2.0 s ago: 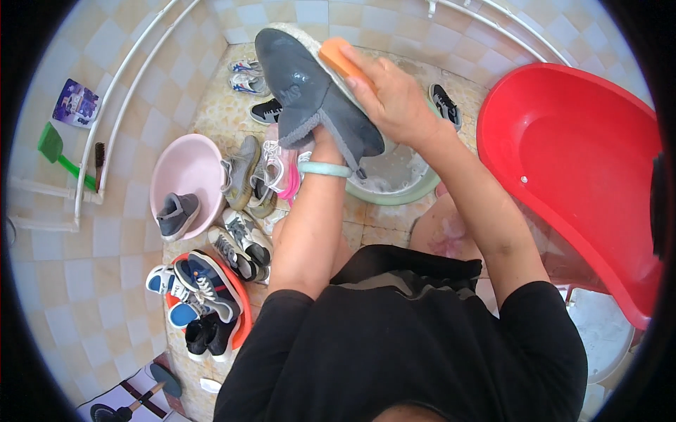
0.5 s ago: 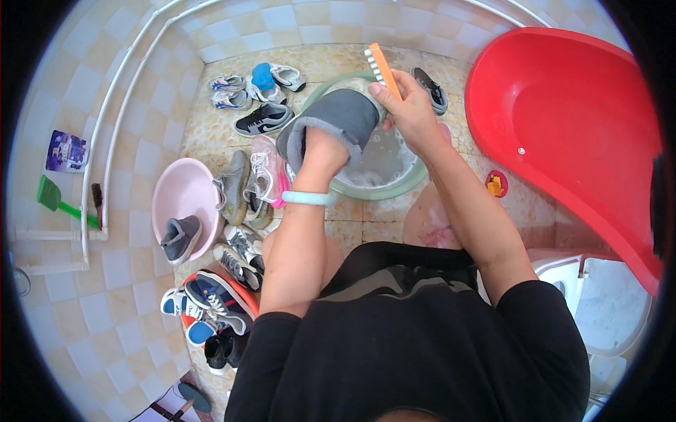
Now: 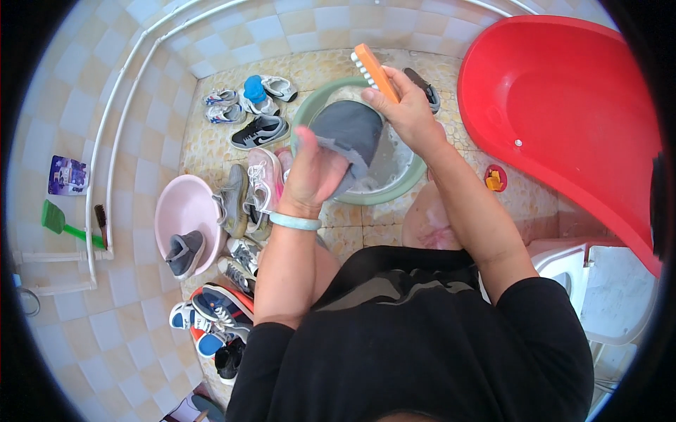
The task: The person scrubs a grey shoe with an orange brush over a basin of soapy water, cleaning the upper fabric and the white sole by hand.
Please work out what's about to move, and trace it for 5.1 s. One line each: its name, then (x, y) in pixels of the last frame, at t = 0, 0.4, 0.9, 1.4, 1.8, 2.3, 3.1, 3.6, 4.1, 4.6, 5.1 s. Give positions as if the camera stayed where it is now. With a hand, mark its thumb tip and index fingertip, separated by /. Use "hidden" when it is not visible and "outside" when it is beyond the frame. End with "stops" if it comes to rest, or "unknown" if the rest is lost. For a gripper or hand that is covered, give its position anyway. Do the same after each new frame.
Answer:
grey ankle shoe with white sole: (346, 137) (316, 121) (297, 132) (275, 122) (258, 126) (279, 148) (281, 162) (280, 164) (282, 166) (279, 171) (279, 171)
orange scrubbing brush: (375, 73) (376, 72) (305, 78) (362, 141) (362, 141) (352, 149) (297, 123) (304, 131) (291, 128) stops
left hand: (324, 123)/(352, 108) (317, 104)/(326, 96) (314, 104)/(318, 100) (308, 109)/(313, 107) (275, 124)/(278, 124) (307, 164)/(305, 160) (308, 168)/(307, 164) (306, 165)/(308, 160) (314, 166)/(315, 162) (318, 171)/(319, 166) (319, 170)/(320, 167)
right hand: (363, 91)/(370, 72) (371, 91)/(378, 49) (341, 101)/(326, 88) (401, 120)/(392, 118) (384, 150)/(377, 144) (355, 176)/(353, 171) (330, 151)/(326, 136) (321, 164)/(316, 152) (331, 160)/(325, 150) (317, 154)/(308, 146) (307, 150)/(299, 143)

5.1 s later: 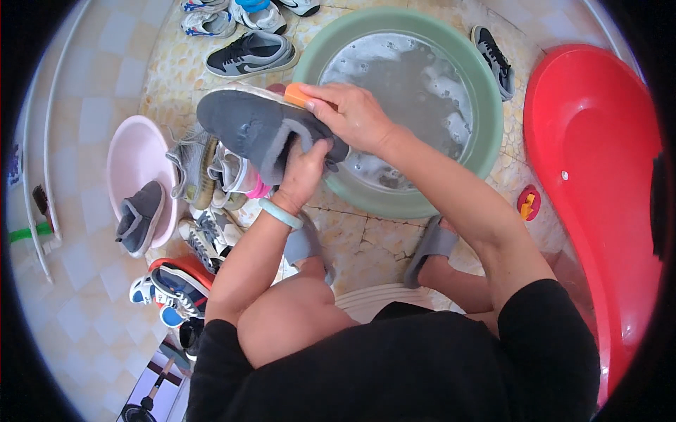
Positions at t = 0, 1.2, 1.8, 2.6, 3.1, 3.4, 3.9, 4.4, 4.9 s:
grey ankle shoe with white sole: (266, 129) (271, 132) (274, 136) (275, 138) (269, 143) (277, 135) (277, 138) (286, 127) (307, 151)
orange scrubbing brush: (304, 98) (303, 97) (314, 97) (385, 125) (246, 86) (345, 107) (357, 111) (413, 122) (371, 77)
left hand: (330, 142)/(331, 132) (337, 156)/(336, 147) (338, 167)/(334, 155) (333, 156)/(332, 150) (327, 171)/(336, 163) (341, 157)/(342, 146) (343, 154)/(342, 142) (313, 115)/(318, 107) (333, 109)/(342, 108)
right hand: (317, 106)/(306, 89) (310, 113)/(299, 88) (329, 121)/(315, 99) (377, 154)/(368, 124) (249, 96)/(236, 78) (374, 142)/(357, 119) (374, 144)/(357, 122) (396, 131)/(397, 110) (339, 85)/(337, 66)

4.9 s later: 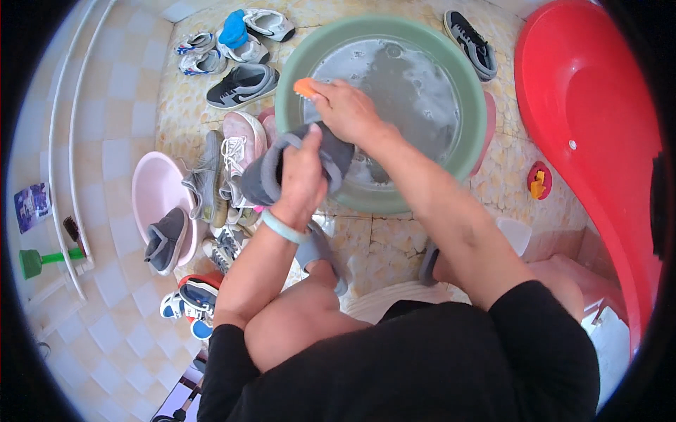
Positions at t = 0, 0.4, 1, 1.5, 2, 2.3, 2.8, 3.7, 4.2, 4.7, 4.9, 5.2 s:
grey ankle shoe with white sole: (296, 164) (285, 162) (285, 160) (288, 162) (295, 167) (302, 171) (306, 156) (309, 173) (310, 171) (318, 179) (324, 180) (316, 177)
orange scrubbing brush: (311, 91) (318, 103) (336, 122) (340, 126) (355, 133) (304, 126) (325, 93) (362, 120) (363, 97) (315, 106) (312, 98) (335, 138)
left hand: (311, 123)/(322, 120) (302, 120)/(312, 119) (296, 121)/(306, 120) (314, 130)/(324, 128) (312, 141)/(320, 138) (308, 142)/(316, 136) (268, 122)/(289, 111) (304, 146)/(298, 118) (301, 147)/(302, 116) (304, 140)/(310, 126) (310, 143)/(316, 129) (296, 144)/(301, 126)
right hand: (316, 100)/(312, 83) (327, 106)/(320, 92) (347, 138)/(340, 120) (353, 139)/(345, 120) (365, 131)/(353, 122) (316, 123)/(311, 116) (316, 116)/(313, 87) (369, 132)/(369, 111) (369, 109)/(369, 92) (324, 123)/(318, 103) (327, 116)/(321, 95) (342, 149)/(334, 128)

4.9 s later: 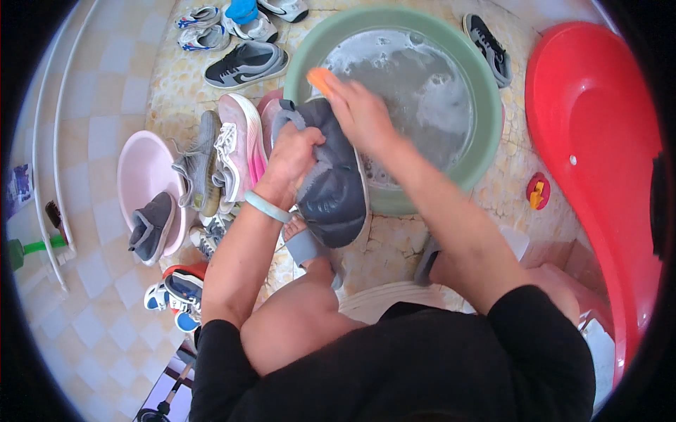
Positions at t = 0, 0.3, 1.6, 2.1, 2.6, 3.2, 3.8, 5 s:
grey ankle shoe with white sole: (330, 172) (321, 168) (304, 166) (305, 165) (309, 169) (322, 170) (328, 172) (330, 168)
orange scrubbing brush: (323, 83) (346, 128) (320, 138) (299, 92) (291, 97) (300, 102) (329, 107) (308, 109)
left hand: (318, 132)/(325, 117) (302, 131)/(308, 112) (281, 141)/(294, 127) (292, 142)/(301, 129) (304, 146)/(311, 136) (320, 152)/(320, 149) (335, 160)/(337, 153) (349, 176)/(343, 176)
right hand: (338, 104)/(334, 81) (352, 140)/(345, 117) (331, 158)/(322, 132) (317, 107)/(304, 84) (305, 88)/(294, 81) (311, 98)/(296, 96) (351, 120)/(330, 108) (306, 117)/(306, 108)

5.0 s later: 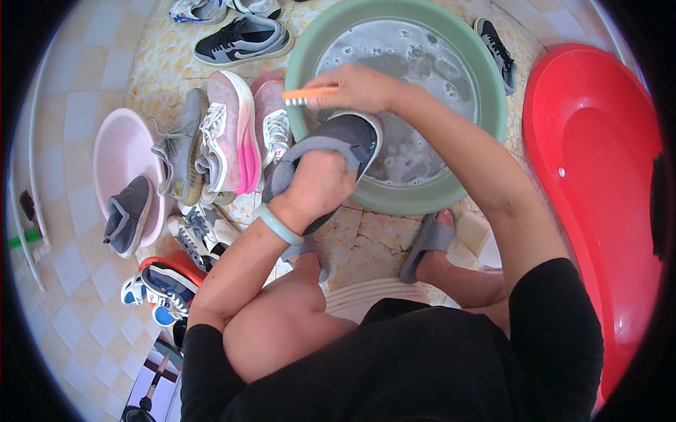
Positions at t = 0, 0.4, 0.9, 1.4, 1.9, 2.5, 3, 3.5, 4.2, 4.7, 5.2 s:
grey ankle shoe with white sole: (330, 160) (328, 172) (325, 170) (323, 164) (317, 163) (315, 157) (306, 159) (313, 162) (303, 155) stops
orange scrubbing brush: (312, 95) (359, 110) (362, 103) (369, 88) (372, 73) (355, 95) (337, 78) (294, 74) (354, 75) (385, 102) (299, 57)
left hand: (350, 171)/(343, 170) (333, 157)/(333, 151) (326, 140)/(333, 138) (334, 123)/(339, 119) (308, 100)/(329, 104) (308, 82)/(326, 84) (277, 81)/(303, 79) (268, 86)/(296, 78) (252, 80)/(286, 78) (277, 91)/(301, 88) (283, 113)/(289, 96)
right hand: (311, 104)/(309, 93) (380, 128)/(366, 112) (379, 119)/(366, 100) (374, 99)/(378, 73) (379, 90)/(384, 63) (357, 118)/(365, 90) (348, 103)/(352, 72) (308, 93)/(304, 65) (369, 97)/(364, 72) (388, 110)/(394, 89) (318, 84)/(311, 54)

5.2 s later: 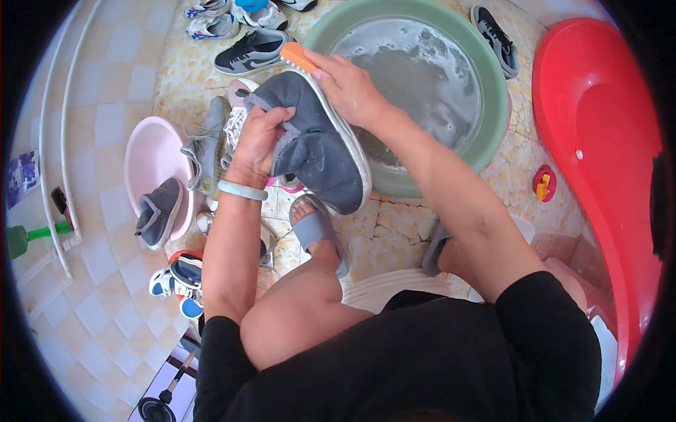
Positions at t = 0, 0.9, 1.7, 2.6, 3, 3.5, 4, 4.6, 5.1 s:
grey ankle shoe with white sole: (315, 142) (312, 115) (284, 147) (276, 146) (266, 147) (267, 153) (275, 151) (286, 136) (281, 136)
orange scrubbing brush: (301, 60) hidden (386, 102) (335, 66) (321, 70) (294, 82) (307, 83) (383, 102) (284, 111)
left hand: (293, 110)/(298, 95) (241, 105)/(257, 85) (296, 152)/(304, 141) (294, 157)/(302, 150) (290, 145)/(294, 137) (301, 150)/(304, 144) (308, 148)/(308, 142) (304, 147)/(311, 145) (314, 150)/(321, 145)
right hand: (320, 82)/(312, 57) (368, 111)/(343, 106) (390, 109)/(393, 95) (331, 90)/(331, 67) (331, 89)/(330, 68) (312, 104)/(302, 83) (325, 102)/(313, 78) (385, 113)/(389, 88) (305, 129)/(292, 101)

